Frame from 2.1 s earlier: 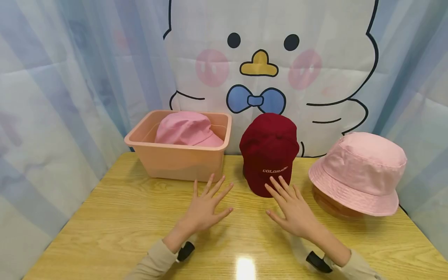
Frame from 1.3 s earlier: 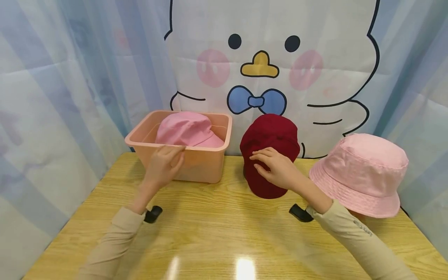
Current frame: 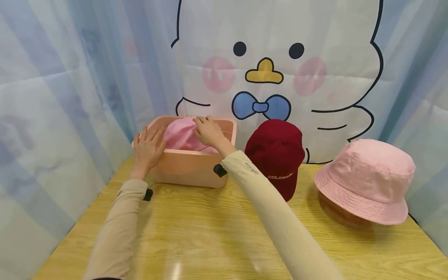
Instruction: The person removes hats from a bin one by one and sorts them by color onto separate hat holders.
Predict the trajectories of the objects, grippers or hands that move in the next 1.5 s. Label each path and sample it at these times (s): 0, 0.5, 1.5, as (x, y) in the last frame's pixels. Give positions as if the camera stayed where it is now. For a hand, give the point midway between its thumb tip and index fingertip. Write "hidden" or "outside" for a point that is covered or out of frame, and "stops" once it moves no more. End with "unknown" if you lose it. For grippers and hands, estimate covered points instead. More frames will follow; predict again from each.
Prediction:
pink bucket hat: (185, 136) (184, 137) (201, 112)
right hand: (196, 125) (199, 133) (225, 80)

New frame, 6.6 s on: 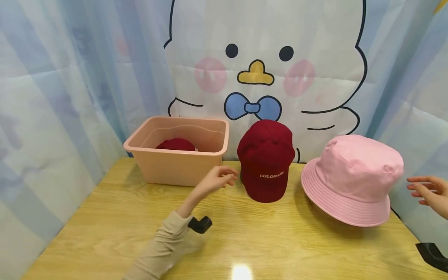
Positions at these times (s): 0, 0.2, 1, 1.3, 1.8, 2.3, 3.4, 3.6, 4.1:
dark red Colorado baseball cap: (176, 145) (176, 145) (176, 145) (176, 145) (176, 145) (176, 145) (166, 144) (170, 142) (181, 128)
left hand: (237, 175) (202, 160) (148, 135) stops
right hand: (407, 181) (390, 162) (243, 134) (203, 133) (169, 140) (164, 144) (176, 141) (179, 136) (190, 110)

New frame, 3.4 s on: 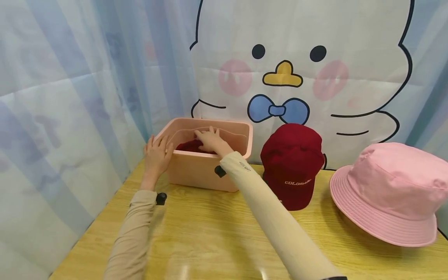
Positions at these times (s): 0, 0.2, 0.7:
dark red Colorado baseball cap: (192, 147) (196, 145) (209, 132)
right hand: (198, 142) (202, 138) (214, 112)

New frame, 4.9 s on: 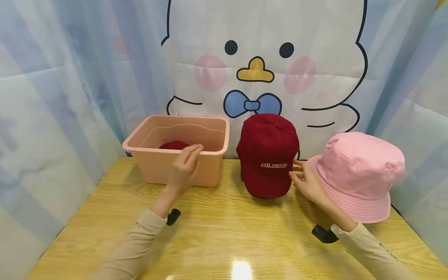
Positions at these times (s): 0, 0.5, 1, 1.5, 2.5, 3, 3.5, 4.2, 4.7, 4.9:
dark red Colorado baseball cap: (174, 145) (174, 145) (174, 145) (174, 145) (174, 145) (174, 145) (174, 145) (174, 145) (162, 145) (166, 142)
left hand: (202, 153) (247, 175) (249, 178) (248, 183) (146, 132) (150, 135) stops
right hand: (292, 166) (290, 184) (286, 183) (284, 189) (240, 165) (203, 135) (170, 141) (169, 148) (169, 146) (170, 143)

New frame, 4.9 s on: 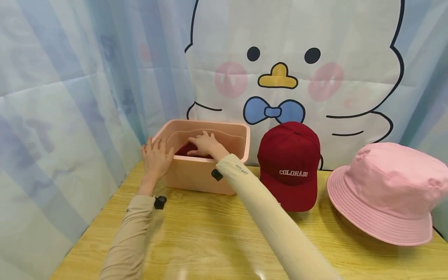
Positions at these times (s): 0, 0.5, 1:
dark red Colorado baseball cap: (190, 150) (203, 148) (217, 139)
right hand: (190, 148) (208, 135) (225, 120)

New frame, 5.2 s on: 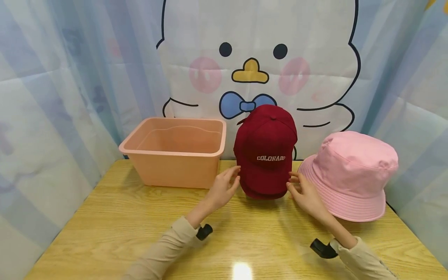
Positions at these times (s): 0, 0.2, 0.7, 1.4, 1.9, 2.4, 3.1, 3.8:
right hand: (288, 177) (289, 177) (288, 173) (291, 166) (287, 178) (290, 174) (286, 175) (285, 182)

